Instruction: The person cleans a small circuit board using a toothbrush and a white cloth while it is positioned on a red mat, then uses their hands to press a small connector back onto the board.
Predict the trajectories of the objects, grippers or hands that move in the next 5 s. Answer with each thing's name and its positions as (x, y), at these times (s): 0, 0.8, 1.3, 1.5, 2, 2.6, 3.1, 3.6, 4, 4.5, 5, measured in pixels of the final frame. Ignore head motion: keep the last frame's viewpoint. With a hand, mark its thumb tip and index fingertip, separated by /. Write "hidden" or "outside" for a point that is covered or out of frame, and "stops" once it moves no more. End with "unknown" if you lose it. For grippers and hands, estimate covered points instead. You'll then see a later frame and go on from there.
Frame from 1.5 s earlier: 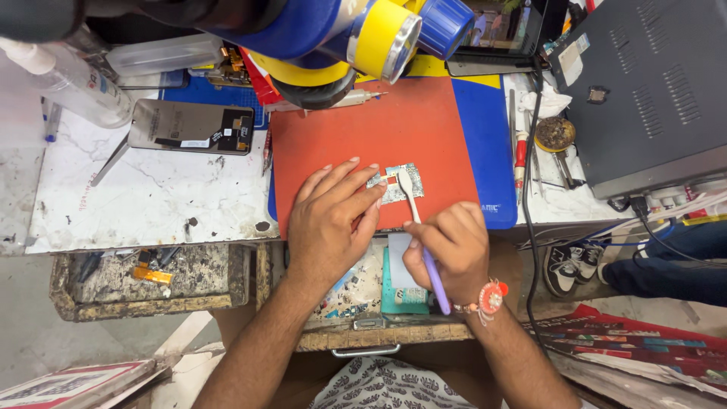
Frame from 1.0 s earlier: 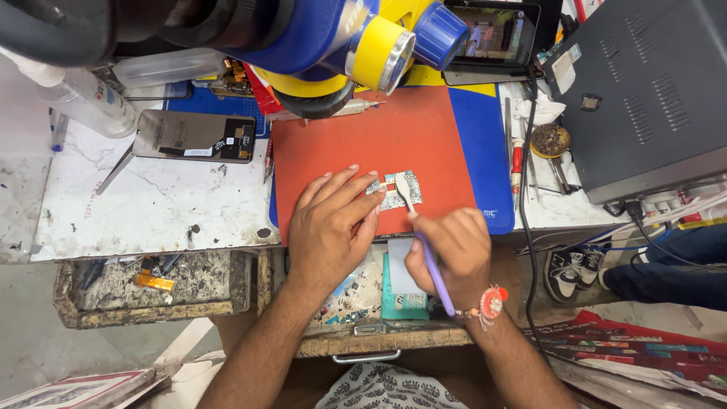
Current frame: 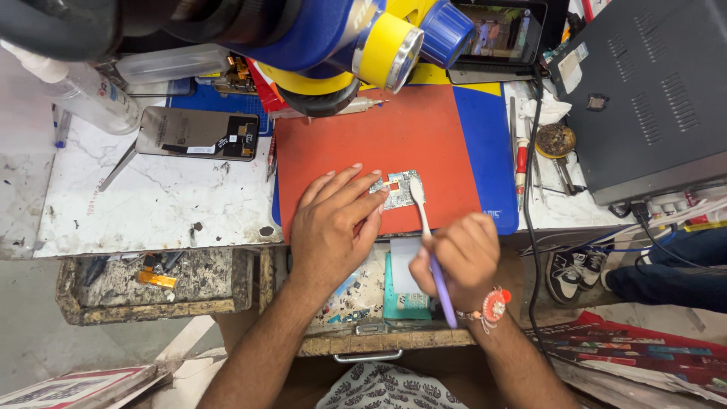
purple and white toothbrush: (431, 251) (436, 257) (426, 255) (419, 261) (423, 259) (432, 242) (435, 251) (425, 257) (422, 256) (424, 253) (429, 249)
left hand: (376, 210)/(383, 193) (376, 208)/(383, 192) (377, 206)/(377, 177) (376, 207)/(377, 182) stops
right hand: (425, 242)/(430, 242) (428, 245)/(433, 249) (421, 245)/(426, 249) (414, 253)/(417, 254) (418, 249)/(424, 254) (424, 232)/(429, 230) (427, 239)/(432, 243) (417, 247)/(421, 251) (419, 245)/(422, 255) (416, 241)/(422, 248) (420, 239)/(423, 239)

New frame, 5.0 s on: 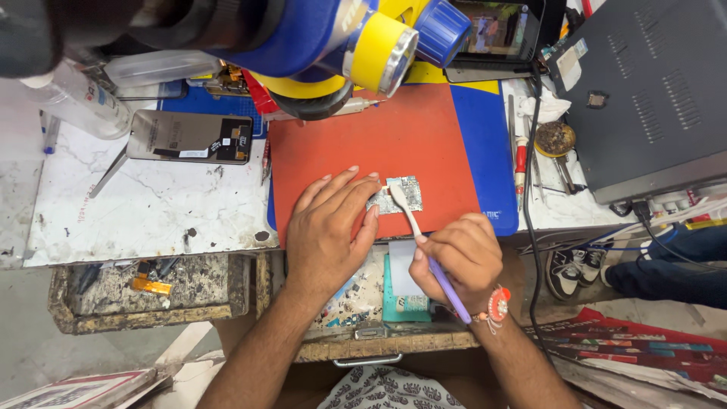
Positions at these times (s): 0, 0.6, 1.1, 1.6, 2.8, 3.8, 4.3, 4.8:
purple and white toothbrush: (428, 252) (415, 254) (419, 255) (416, 263) (427, 249) (425, 259) (417, 265) (422, 261)
right hand: (419, 242)/(422, 242) (414, 250)/(408, 241) (415, 249)/(414, 247) (413, 258)/(410, 255) (423, 242)/(421, 238) (422, 254)/(421, 254) (417, 263)/(410, 257) (419, 256)/(419, 254)

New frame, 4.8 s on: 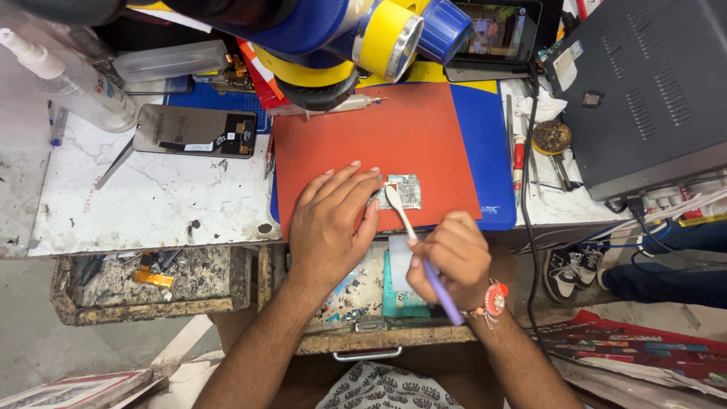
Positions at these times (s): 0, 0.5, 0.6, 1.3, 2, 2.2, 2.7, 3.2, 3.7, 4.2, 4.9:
purple and white toothbrush: (421, 254) (427, 236) (454, 211) (435, 163) (438, 175) (434, 177) (435, 164) (429, 171) (430, 166) (440, 175) (447, 168)
small circuit board: (392, 192) (394, 188) (394, 187) (383, 188) (379, 191) (381, 190) (378, 185) (373, 189) (374, 183) (387, 198) (381, 194)
left hand: (373, 205)/(376, 183) (382, 206)/(376, 176) (382, 204)/(376, 176) (371, 202)/(357, 159) (364, 206)/(358, 173) (367, 205)/(362, 175) (371, 206)/(357, 158) (367, 204)/(351, 157) (368, 205)/(350, 159) (383, 218)/(370, 174) (375, 213)/(365, 177)
right hand: (418, 250)/(418, 248) (432, 258)/(407, 230) (471, 230)/(437, 206) (415, 181)/(411, 163) (426, 191)/(396, 186) (425, 196)/(390, 195) (422, 178)/(395, 169) (418, 190)/(391, 184) (422, 185)/(385, 181) (421, 200)/(395, 186) (426, 182)/(402, 185)

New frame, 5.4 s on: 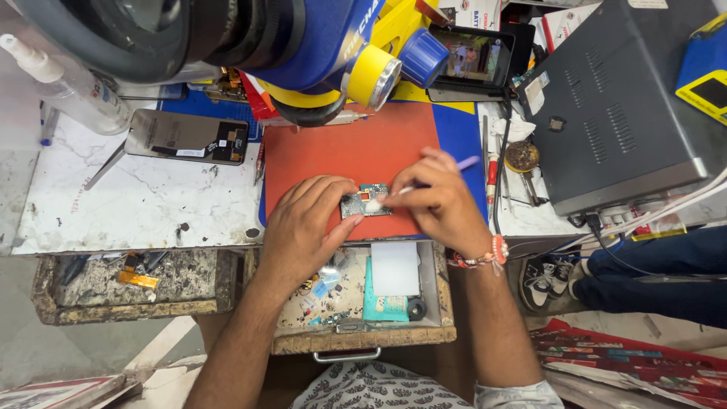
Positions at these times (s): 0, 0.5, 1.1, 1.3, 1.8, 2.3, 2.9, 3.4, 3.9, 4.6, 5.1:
left hand: (360, 221)/(352, 189) (361, 223)/(349, 192) (357, 225)/(348, 205) (361, 225)/(351, 207) (361, 227)/(350, 209) (361, 223)/(348, 209) (360, 222)/(348, 208) (361, 223)/(353, 203) (360, 221)/(361, 195) (361, 221)/(354, 197) (361, 218)/(352, 199)
right hand: (404, 200)/(382, 203) (398, 204)/(380, 208) (405, 199)/(385, 199) (412, 216)/(380, 213) (405, 209)/(377, 211) (406, 202)/(381, 208) (406, 195)/(384, 199) (404, 204)/(377, 204) (445, 106)/(448, 87) (399, 198)/(377, 185) (400, 204)/(391, 192)

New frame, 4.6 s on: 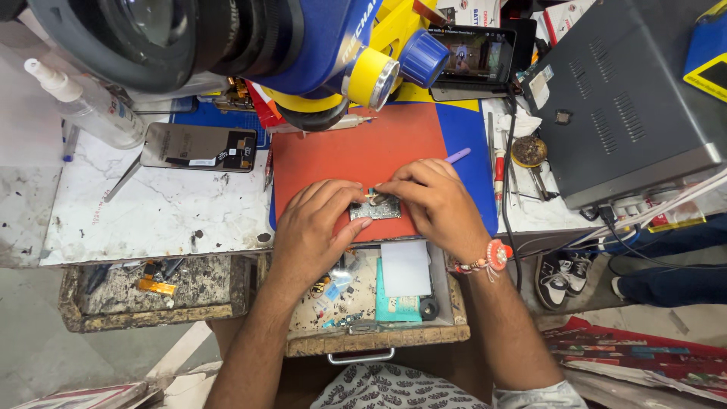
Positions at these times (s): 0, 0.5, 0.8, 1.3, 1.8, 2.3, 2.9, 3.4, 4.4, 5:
purple and white toothbrush: (419, 176) (431, 191) (436, 194) (433, 179) (438, 174) (439, 174) (428, 180) (441, 175) stops
right hand: (405, 200)/(383, 188) (407, 206)/(397, 194) (413, 210)/(383, 202) (411, 200)/(383, 205) (410, 198)/(389, 204) (414, 200)/(390, 205) (409, 202)/(385, 214) (409, 199)/(388, 209) stops

